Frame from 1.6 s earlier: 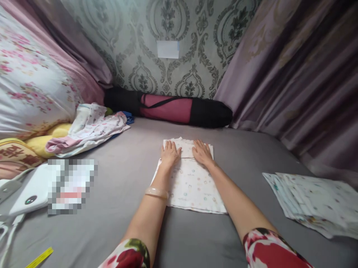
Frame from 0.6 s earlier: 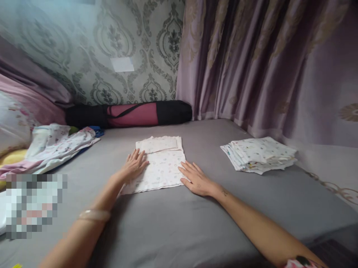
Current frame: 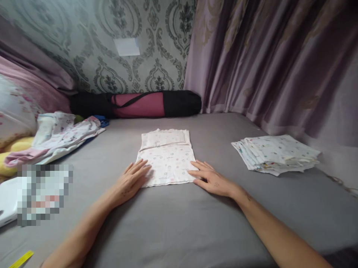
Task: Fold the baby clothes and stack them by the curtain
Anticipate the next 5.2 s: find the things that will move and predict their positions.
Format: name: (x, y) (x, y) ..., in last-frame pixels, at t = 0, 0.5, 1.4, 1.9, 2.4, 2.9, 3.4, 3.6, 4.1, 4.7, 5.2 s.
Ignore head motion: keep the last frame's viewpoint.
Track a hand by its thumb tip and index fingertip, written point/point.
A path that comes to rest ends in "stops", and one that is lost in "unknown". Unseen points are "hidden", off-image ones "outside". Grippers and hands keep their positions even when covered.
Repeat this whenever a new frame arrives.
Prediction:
white patterned baby shirt: (166, 156) (166, 156) (166, 155) (166, 157) (166, 156) (165, 155) (164, 146) (166, 145) (166, 141) stops
left hand: (147, 178)/(152, 167) (153, 183)/(157, 184) (147, 182)/(153, 179) (132, 181)/(143, 176) (133, 176)/(141, 171) (133, 173)/(139, 172) (136, 146)/(136, 150) (139, 141)/(139, 144) (142, 136)/(143, 133) (144, 135)/(142, 137) (144, 139)/(141, 140)
right hand: (194, 180)/(187, 172) (199, 178)/(192, 178) (200, 175)/(193, 174) (202, 175)/(191, 167) (203, 171)/(192, 169) (200, 168)/(192, 169) (195, 141)/(191, 142) (193, 136)/(191, 136) (189, 127)/(188, 127) (187, 130)/(189, 131) (190, 135)/(190, 137)

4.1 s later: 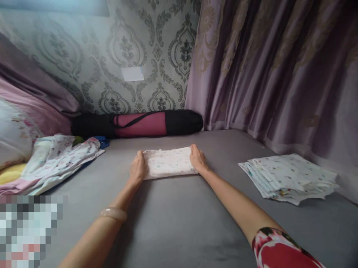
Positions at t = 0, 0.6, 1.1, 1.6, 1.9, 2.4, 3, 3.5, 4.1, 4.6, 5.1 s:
left hand: (143, 158)/(144, 155) (145, 156)/(142, 158) (145, 161)/(142, 162) (144, 166)/(143, 167) (149, 162)/(149, 160) (166, 160)/(164, 154) (162, 161)/(159, 155) (155, 161)/(152, 156) (147, 166)/(146, 160) stops
right hand: (193, 147)/(191, 147) (191, 150)/(192, 151) (194, 155)/(194, 157) (197, 163)/(195, 161) (193, 157)/(190, 154) (167, 161)/(166, 154) (171, 160)/(170, 153) (180, 157)/(183, 149) (183, 157)/(188, 150) (176, 156)/(178, 149) (171, 156)/(173, 148)

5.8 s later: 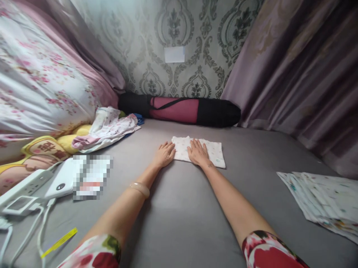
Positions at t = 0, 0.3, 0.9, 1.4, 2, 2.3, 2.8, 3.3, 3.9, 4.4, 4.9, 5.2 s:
left hand: (175, 151)/(175, 145) (173, 149)/(174, 145) (167, 144)/(169, 141) (171, 146)/(173, 142) (179, 149)/(179, 147) (194, 148)/(194, 143) (193, 147)/(191, 141) (188, 146)/(185, 140) (195, 151)/(191, 144) (185, 141)/(183, 139) (178, 141)/(179, 139) (179, 141)/(178, 139)
right hand: (188, 148)/(190, 142) (183, 145)/(185, 138) (173, 144)/(176, 138) (173, 144)/(174, 138) (196, 146)/(199, 140) (199, 149)/(201, 142) (204, 147)/(207, 142) (209, 147)/(212, 143) (198, 149)/(198, 143) (211, 145)/(213, 142) (214, 145)/(213, 144) (218, 144)/(214, 143)

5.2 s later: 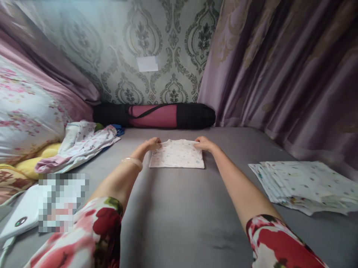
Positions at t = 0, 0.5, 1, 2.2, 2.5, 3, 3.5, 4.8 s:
white patterned baby shirt: (177, 153) (179, 146) (178, 177) stops
left hand: (161, 147)/(160, 145) (153, 140)/(156, 135) (149, 186)/(159, 184) (176, 172)/(177, 163) (176, 172)/(177, 164) (178, 179)/(177, 169) (176, 174)/(174, 165) (169, 172)/(166, 163)
right hand: (197, 146)/(194, 145) (203, 145)/(200, 142) (210, 185)/(202, 185) (178, 173)/(177, 163) (178, 173)/(177, 163) (181, 178)/(179, 166) (179, 175)/(178, 164) unknown

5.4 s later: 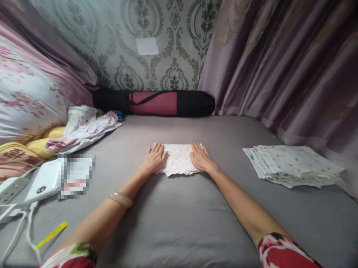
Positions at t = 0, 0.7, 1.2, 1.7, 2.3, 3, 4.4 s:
left hand: (167, 153)/(164, 147) (157, 154)/(158, 147) (155, 155)/(156, 147) (150, 152)/(152, 146) (148, 151)/(150, 145) (145, 148)/(149, 145) (155, 156)/(152, 153)
right hand: (192, 153)/(193, 145) (194, 153)/(194, 145) (184, 154)/(185, 146) (172, 154)/(173, 145) (161, 155)/(163, 146) (148, 155)/(150, 146) (199, 150)/(197, 148)

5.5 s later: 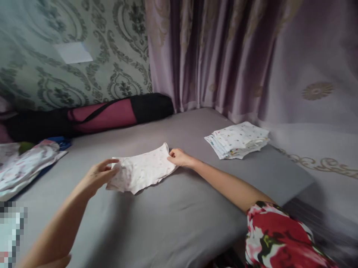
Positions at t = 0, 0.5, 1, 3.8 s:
white patterned baby shirt: (143, 170) (192, 147) (244, 127) hidden
right hand: (169, 159)/(171, 159) (214, 138)/(217, 138) (269, 112)/(267, 110) (131, 173)/(132, 177)

